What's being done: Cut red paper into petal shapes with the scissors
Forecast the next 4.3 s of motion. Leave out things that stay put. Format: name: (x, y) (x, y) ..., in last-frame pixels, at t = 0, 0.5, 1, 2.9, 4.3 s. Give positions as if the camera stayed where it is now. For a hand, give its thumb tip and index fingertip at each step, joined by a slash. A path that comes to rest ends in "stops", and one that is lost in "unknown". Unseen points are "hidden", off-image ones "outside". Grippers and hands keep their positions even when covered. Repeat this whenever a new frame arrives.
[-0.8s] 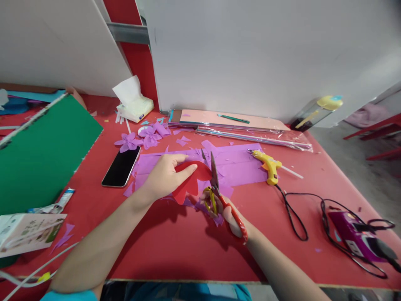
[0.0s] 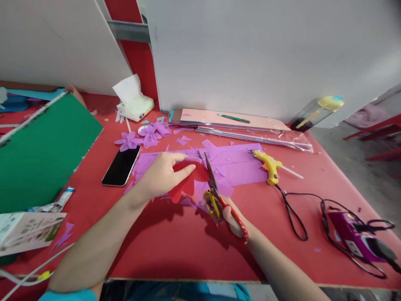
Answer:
scissors with red and yellow handles: (215, 191) (213, 192) (211, 192) (227, 190) (214, 190)
red petal-shaped paper: (187, 180) (184, 180) (181, 180) (202, 196) (182, 167)
left hand: (195, 165)/(195, 170) (194, 167)/(199, 164) (191, 168)/(193, 167) (205, 186)/(205, 187) (183, 157)/(184, 156)
right hand: (229, 208)/(205, 210) (223, 208)/(204, 212) (221, 208)/(204, 212) (209, 193)/(217, 199) (224, 189)/(209, 212)

